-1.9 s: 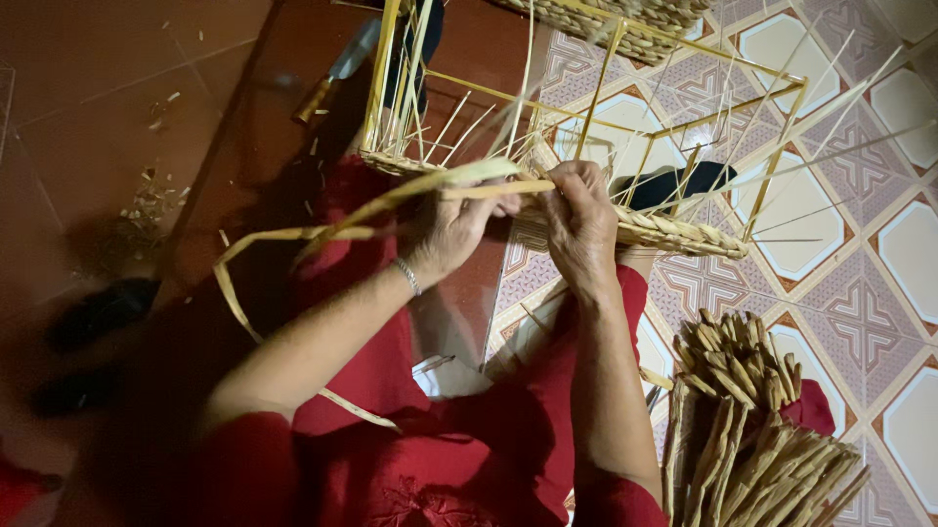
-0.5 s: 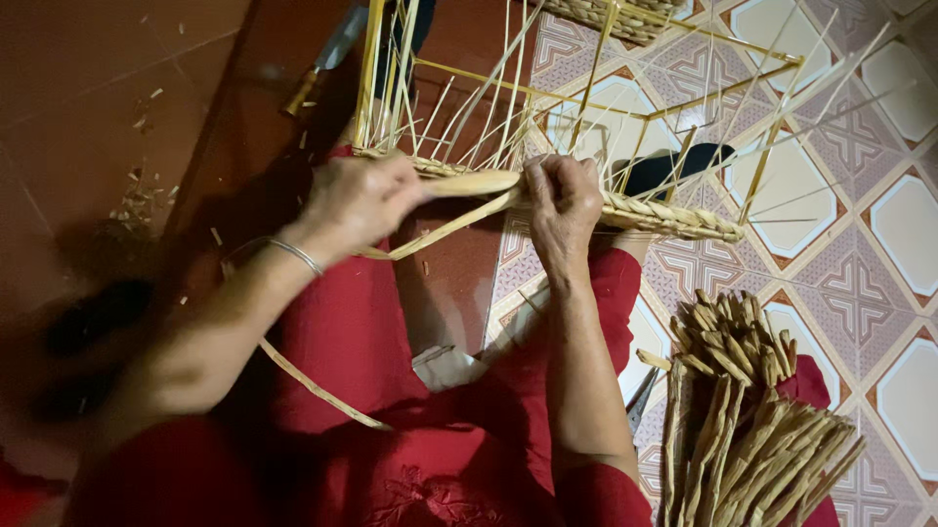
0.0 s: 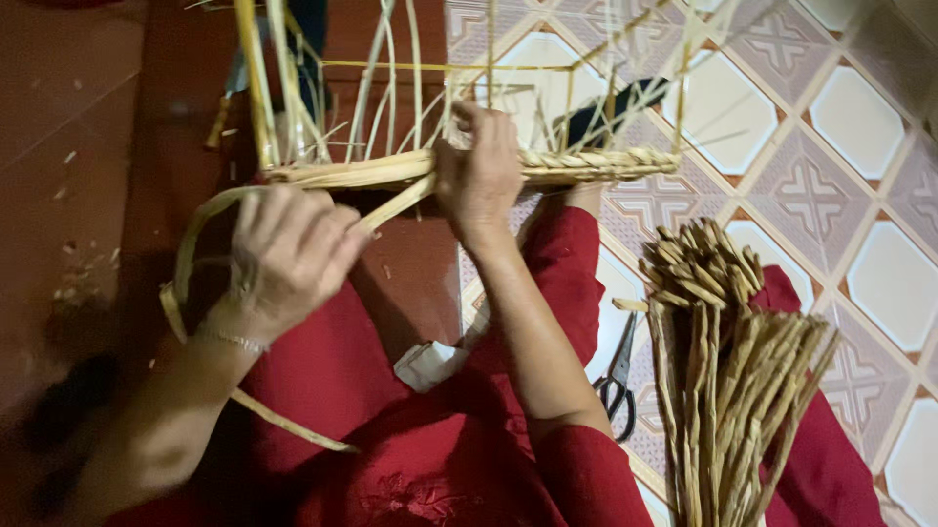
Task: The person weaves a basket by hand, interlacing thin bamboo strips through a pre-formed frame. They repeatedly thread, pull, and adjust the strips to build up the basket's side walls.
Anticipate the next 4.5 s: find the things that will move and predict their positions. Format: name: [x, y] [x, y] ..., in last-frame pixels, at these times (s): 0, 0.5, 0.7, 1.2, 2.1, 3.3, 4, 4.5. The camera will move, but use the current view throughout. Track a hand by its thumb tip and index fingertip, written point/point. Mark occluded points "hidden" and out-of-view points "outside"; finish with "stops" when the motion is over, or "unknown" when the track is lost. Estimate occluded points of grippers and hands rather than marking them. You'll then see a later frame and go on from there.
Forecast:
partly woven basket with yellow frame: [476, 95] [476, 88] [472, 78] [468, 77] [487, 98] [502, 101] [508, 112] [505, 125]
dried weaving strand: [352, 176] [309, 183] [279, 174] [285, 195] [323, 148] [298, 217] [359, 186] [368, 206]
left hand: [366, 225]/[343, 207] [324, 226]/[311, 213] [300, 219]/[259, 193] [154, 142]/[142, 93] [409, 186]/[425, 159] [383, 206]/[361, 165] [350, 208]/[332, 198] [398, 247]/[386, 231]
right hand: [445, 145]/[457, 104] [422, 146]/[420, 120] [422, 187]/[419, 139] [418, 167]/[412, 142] [455, 161]/[449, 145] [442, 163]/[449, 164] [446, 157]/[468, 120] [448, 184]/[438, 169]

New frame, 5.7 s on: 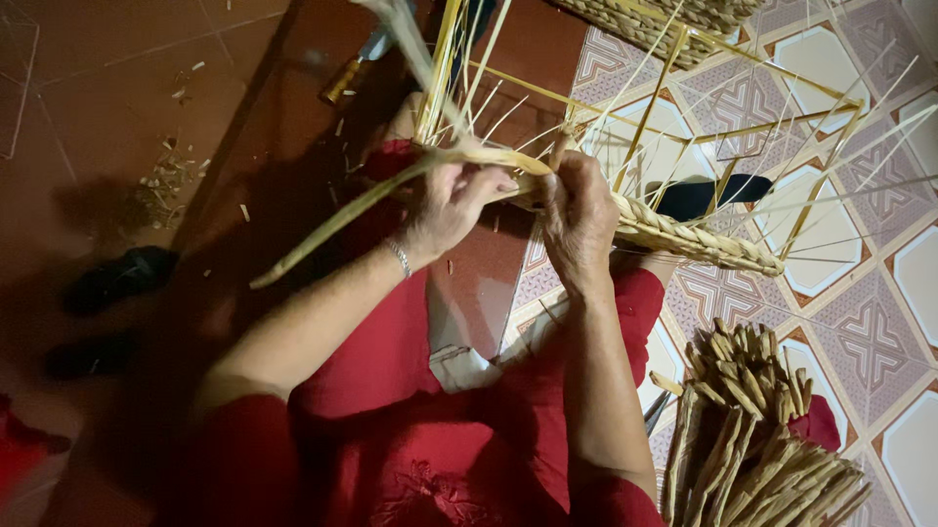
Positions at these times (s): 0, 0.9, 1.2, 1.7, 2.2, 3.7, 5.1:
partly woven basket with yellow frame: [627, 143] [623, 154] [623, 158] [629, 159] [633, 179] [638, 175] [617, 209]
dried weaving strand: [396, 183] [391, 243] [325, 201] [277, 163] [413, 217] [427, 176] [451, 210]
left hand: [495, 168]/[500, 172] [488, 243]/[501, 199] [466, 196]/[465, 168] [449, 215]/[438, 215] [468, 272]/[461, 240] [453, 186]/[486, 186] [423, 188]/[413, 177]
right hand: [550, 174]/[557, 164] [519, 192]/[523, 187] [509, 206]/[519, 192] [554, 186]/[555, 189] [542, 188]/[562, 178] [528, 195]/[532, 191] [678, 306]/[719, 308]

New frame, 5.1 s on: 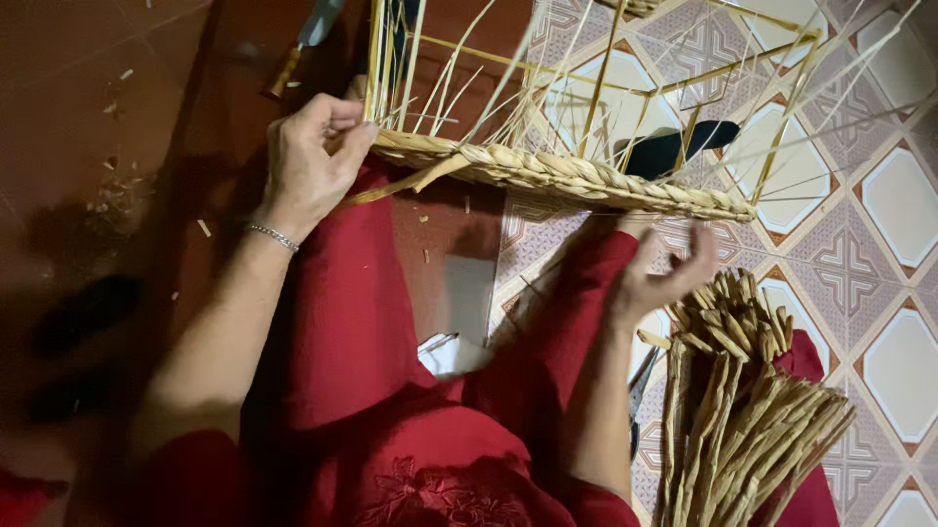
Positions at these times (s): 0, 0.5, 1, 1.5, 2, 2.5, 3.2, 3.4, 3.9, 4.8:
partly woven basket with yellow frame: [579, 117] [598, 110] [626, 79] [625, 77] [606, 65] [603, 63] [598, 73] [593, 70] [602, 62] [593, 56]
dried weaving strand: [403, 143] [436, 136] [458, 106] [450, 114] [422, 113] [422, 110] [387, 122] [389, 121] [355, 117] [438, 147]
left hand: [369, 121]/[356, 110] [402, 123]/[384, 135] [419, 93]/[401, 100] [430, 104]/[409, 113] [411, 110]/[387, 110] [408, 110]/[391, 107] [413, 203]/[408, 190] [394, 151]/[395, 148] [474, 96]/[463, 96] [422, 107]/[430, 87]
right hand: [656, 220]/[697, 214] [705, 185]/[773, 162] [609, 150]/[614, 112] [568, 155]/[590, 112] [513, 142]/[518, 111] [516, 99]/[514, 97] [506, 98]/[504, 85] [501, 127]/[492, 106] [512, 104]/[516, 99] [481, 109]/[469, 100]

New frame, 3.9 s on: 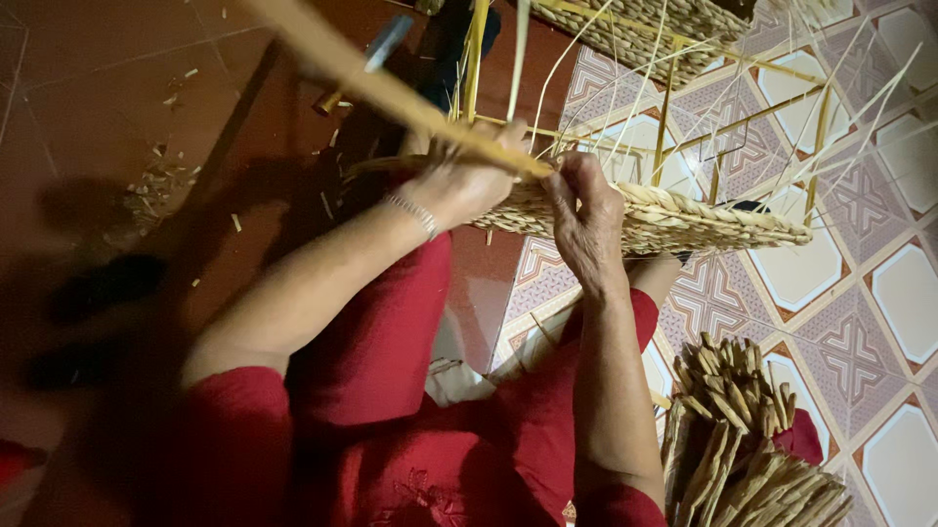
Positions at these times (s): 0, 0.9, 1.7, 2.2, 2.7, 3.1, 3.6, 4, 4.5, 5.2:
partly woven basket with yellow frame: [642, 149] [637, 147] [631, 153] [632, 150] [623, 144] [630, 139] [638, 143] [644, 142] [642, 140] [634, 159]
dried weaving strand: [410, 164] [482, 202] [362, 195] [353, 189] [383, 159] [436, 52] [414, 90] [462, 144] [455, 152] [476, 173]
left hand: [519, 159]/[509, 157] [475, 167]/[487, 151] [500, 194]/[493, 180] [472, 192]/[457, 172] [428, 165]/[436, 152] [475, 134]/[478, 130] [454, 114]/[476, 130] [464, 144]/[458, 110] [455, 174]/[439, 143] [486, 154]/[484, 147]
right hand: [555, 173]/[560, 169] [527, 175]/[518, 166] [520, 172]/[525, 178] [514, 157]/[518, 141] [506, 172]/[499, 155] [520, 157]/[518, 151] [517, 152]/[509, 150] [505, 162]/[510, 154] [512, 145]/[544, 114] [504, 158]/[510, 143]

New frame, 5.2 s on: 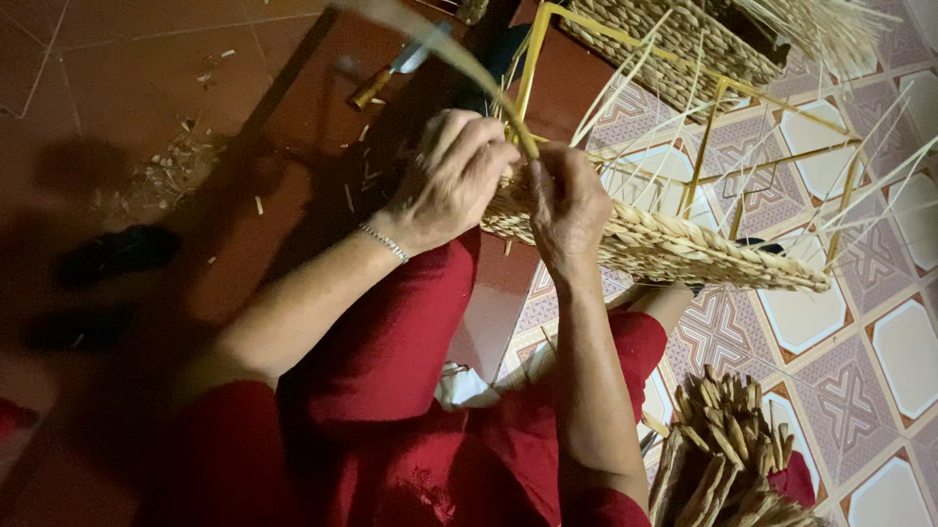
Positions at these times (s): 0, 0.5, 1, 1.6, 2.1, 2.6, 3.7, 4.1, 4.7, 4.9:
partly woven basket with yellow frame: [671, 176] [662, 163] [658, 156] [638, 143] [631, 125] [666, 178] [684, 171] [680, 163] [693, 193] [678, 179]
dried weaving strand: [506, 173] [440, 201] [428, 195] [406, 184] [406, 184] [406, 184] [459, 204] [458, 185] [484, 149] [513, 132]
left hand: [515, 156]/[515, 147] [494, 141]/[503, 95] [495, 139]/[496, 133] [431, 116]/[438, 110] [405, 77]/[420, 109] [369, 95]/[400, 92] [424, 130]/[466, 157] [444, 199]/[441, 197] [440, 215]/[444, 208] [463, 255]/[468, 245]
right hand: [534, 162]/[542, 146] [504, 147]/[518, 145] [493, 146]/[507, 148] [518, 150]/[526, 126] [492, 157]/[518, 138] [540, 207]/[560, 182] [549, 189]/[555, 157] [517, 160]/[519, 136] [539, 169]/[539, 160] [580, 137]/[583, 130]

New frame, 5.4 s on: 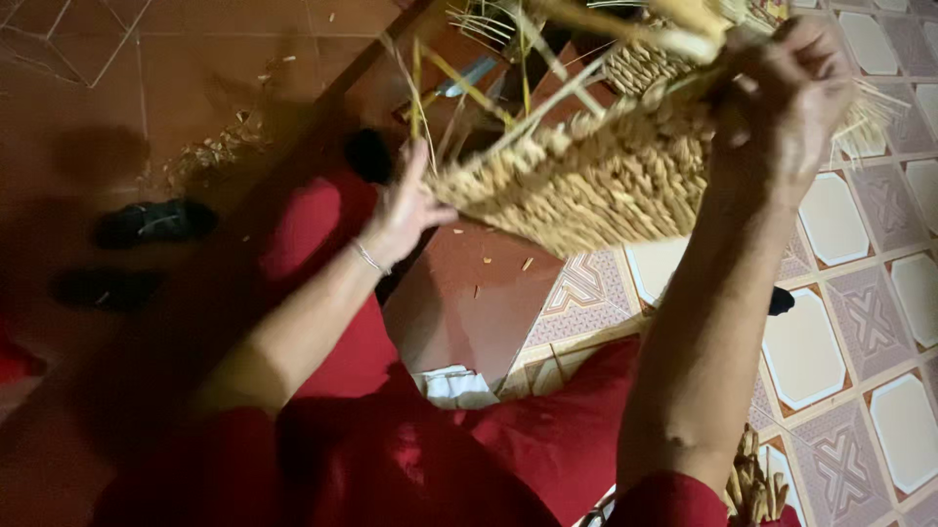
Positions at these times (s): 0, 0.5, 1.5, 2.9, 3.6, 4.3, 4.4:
partly woven basket with yellow frame: [594, 124] [436, 105] [356, 130] [329, 151] stops
dried weaving strand: [616, 22] [558, 73] [386, 127] [387, 150] [427, 146] [438, 165] [439, 160]
left hand: [410, 145]/[407, 143] [246, 113]/[229, 56] [210, 156]/[192, 109] [375, 260]/[394, 228] [382, 259]/[406, 228] [405, 238]/[389, 223] [413, 233]/[392, 236]
right hand: [757, 56]/[777, 61] [643, 97]/[659, 88] [501, 198]/[501, 174] [487, 212]/[487, 208] [493, 212]/[502, 202] [450, 224]/[455, 209] [449, 223]/[455, 206]

